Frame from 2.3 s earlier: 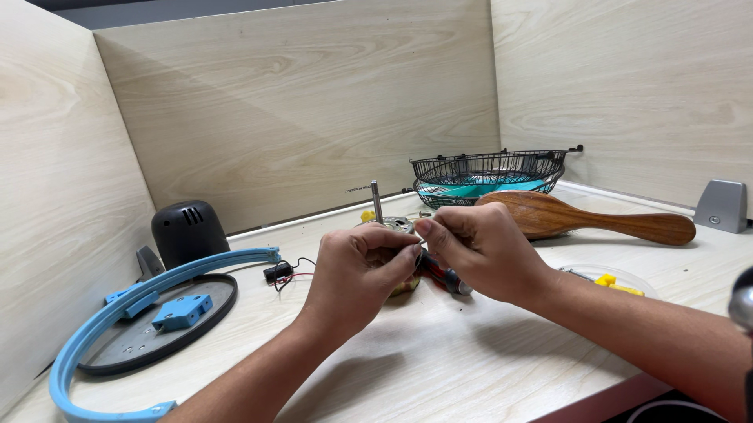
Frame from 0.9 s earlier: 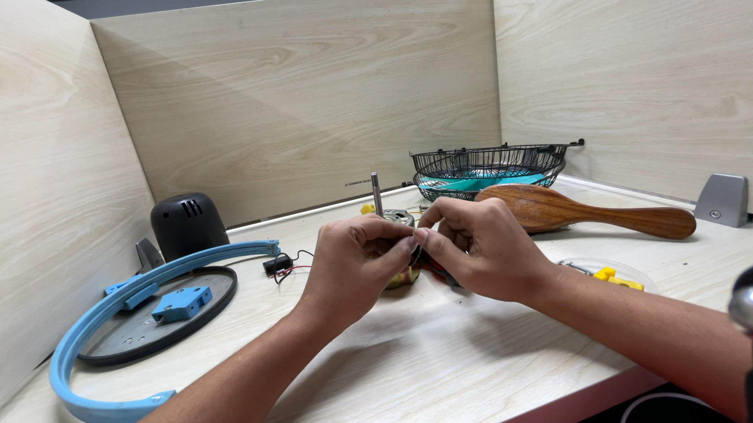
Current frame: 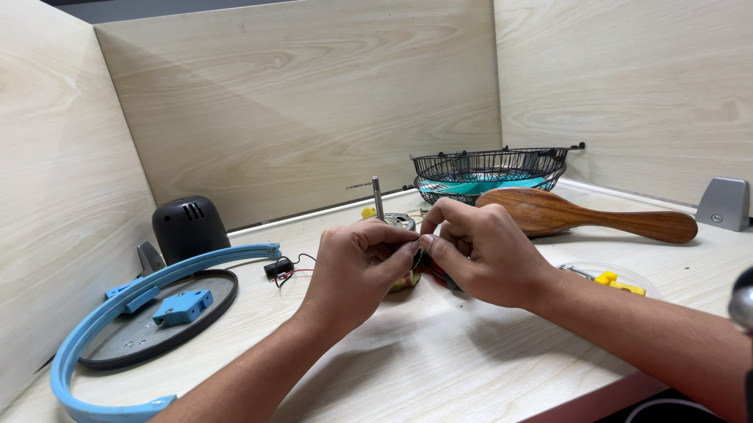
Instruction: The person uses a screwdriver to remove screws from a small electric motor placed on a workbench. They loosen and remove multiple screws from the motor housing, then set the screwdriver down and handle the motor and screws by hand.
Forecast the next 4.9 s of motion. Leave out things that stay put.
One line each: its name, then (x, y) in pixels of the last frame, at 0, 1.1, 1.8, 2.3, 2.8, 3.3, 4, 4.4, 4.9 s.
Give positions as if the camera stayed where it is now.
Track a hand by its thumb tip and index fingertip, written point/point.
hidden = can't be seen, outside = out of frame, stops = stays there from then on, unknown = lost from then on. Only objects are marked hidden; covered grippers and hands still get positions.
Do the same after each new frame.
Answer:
brass-coloured electric motor: (400, 255) (400, 255) (400, 255) (400, 255) (400, 255) (388, 255) (383, 253) (380, 253) (382, 247)
red and black screwdriver: (439, 274) (439, 274) (439, 274) (439, 274) (439, 274) (439, 274) (441, 265) (444, 260) (453, 239)
small silver screw: (420, 240) (419, 240) (421, 238) (420, 241) (532, 254) hidden hidden hidden hidden
left hand: (416, 248)/(421, 241) (418, 250)/(422, 241) (418, 247)/(419, 245) (420, 252)/(422, 243) (388, 238)/(388, 231) (408, 256)/(368, 232) (340, 264)/(365, 229) (374, 257)/(356, 234) (409, 267)/(367, 219)
right hand: (426, 242)/(429, 244) (425, 242)/(431, 245) (424, 237)/(428, 243) (423, 245)/(428, 255) (537, 249)/(550, 260) (550, 250)/(572, 257) (451, 296)/(431, 274) (468, 285)/(456, 273) (467, 236)/(461, 233)

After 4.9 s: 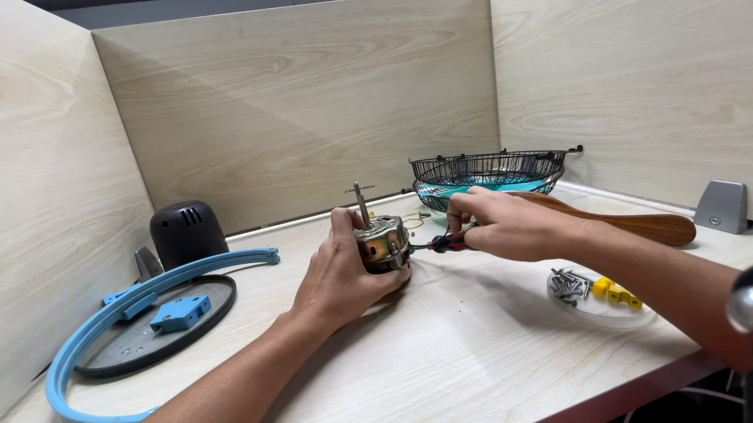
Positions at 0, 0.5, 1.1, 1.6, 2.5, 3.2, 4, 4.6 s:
brass-coloured electric motor: (381, 250) (344, 247) (345, 250) (345, 251) (346, 249) (345, 249) (340, 252) (341, 254)
red and black screwdriver: (452, 242) (464, 227) (454, 215) (441, 235) stops
left hand: (408, 270)/(366, 223) (346, 227)/(317, 216) (355, 232)/(326, 221) (350, 229)/(319, 221) (345, 234)/(322, 224) (334, 231)/(317, 230) (315, 234)/(291, 236) (319, 228)/(298, 236)
right hand: (466, 239)/(460, 236) (497, 207)/(470, 216) (460, 212)/(469, 214) (442, 229)/(449, 233) (444, 229)/(447, 233) (458, 226)/(444, 233) (443, 251)/(436, 229) (448, 253)/(437, 228)

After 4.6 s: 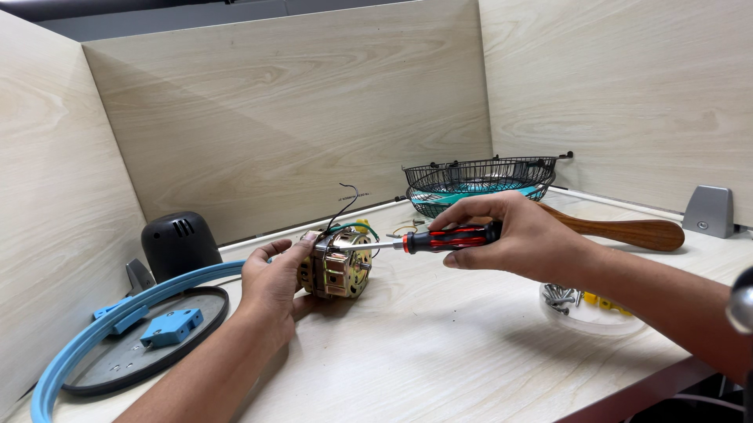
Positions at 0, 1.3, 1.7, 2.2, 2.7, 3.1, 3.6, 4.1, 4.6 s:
right hand: (441, 262)/(431, 237) (446, 247)/(445, 233) (444, 261)/(428, 235) (446, 257)/(444, 240) (445, 244)/(435, 232) (441, 275)/(416, 237) (447, 265)/(426, 231) (441, 263)/(432, 233) (445, 261)/(435, 236)

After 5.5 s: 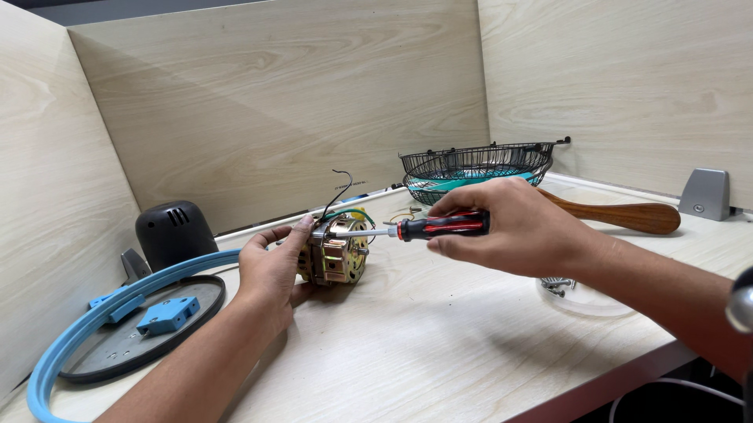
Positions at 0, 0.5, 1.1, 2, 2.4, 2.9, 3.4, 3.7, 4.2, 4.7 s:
left hand: (308, 220)/(294, 231) (309, 220)/(296, 233) (308, 219)/(301, 232) (308, 218)/(303, 233) (307, 219)/(303, 234) (308, 219)/(304, 233) (308, 217)/(303, 237) (307, 216)/(303, 238) (292, 220)/(301, 232) (295, 224)/(302, 230)

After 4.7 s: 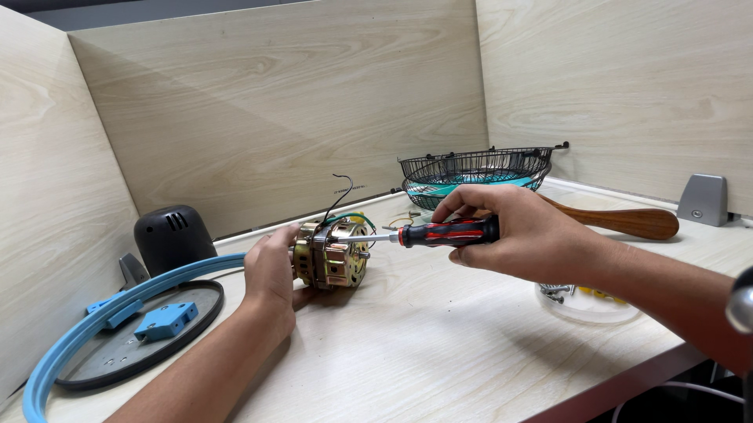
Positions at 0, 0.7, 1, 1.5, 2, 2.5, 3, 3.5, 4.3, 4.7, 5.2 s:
red and black screwdriver: (425, 235) (426, 236) (427, 242) (436, 256) (429, 273) (406, 298) stops
left hand: (294, 229)/(302, 236) (302, 234)/(302, 240) (300, 225)/(304, 239) (307, 227)/(306, 241) (299, 226)/(304, 242) (302, 224)/(305, 243) (301, 226)/(301, 247) (287, 226)/(287, 248) (306, 229)/(304, 249) (304, 226)/(302, 248) (310, 228)/(307, 246)
right hand: (444, 263)/(436, 226) (447, 263)/(434, 228) (445, 269)/(439, 233) (452, 279)/(447, 253) (450, 281)/(439, 258) (426, 274)/(412, 250) (577, 309)/(424, 236) (540, 284)/(415, 228) (497, 263)/(406, 223) (479, 287)/(393, 247) (530, 235)/(468, 209)

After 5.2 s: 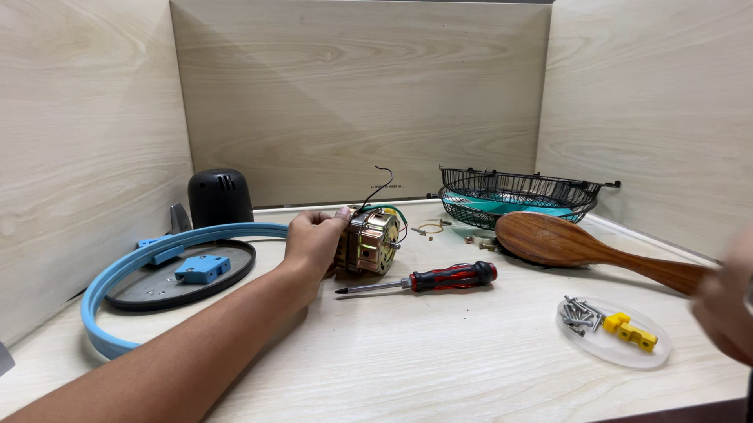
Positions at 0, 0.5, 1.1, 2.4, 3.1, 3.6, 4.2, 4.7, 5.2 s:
red and black screwdriver: (432, 280) (431, 278) (459, 243) (461, 240) (460, 239) (462, 241) (461, 238) (458, 233) (458, 231)
right hand: (571, 243)/(510, 211) (445, 295)/(449, 254) (477, 259)/(483, 243) (475, 263)/(487, 234) (473, 256)/(479, 234) (482, 258)/(488, 237) (473, 261)/(473, 235) (471, 255)/(467, 222) (477, 250)/(473, 227)

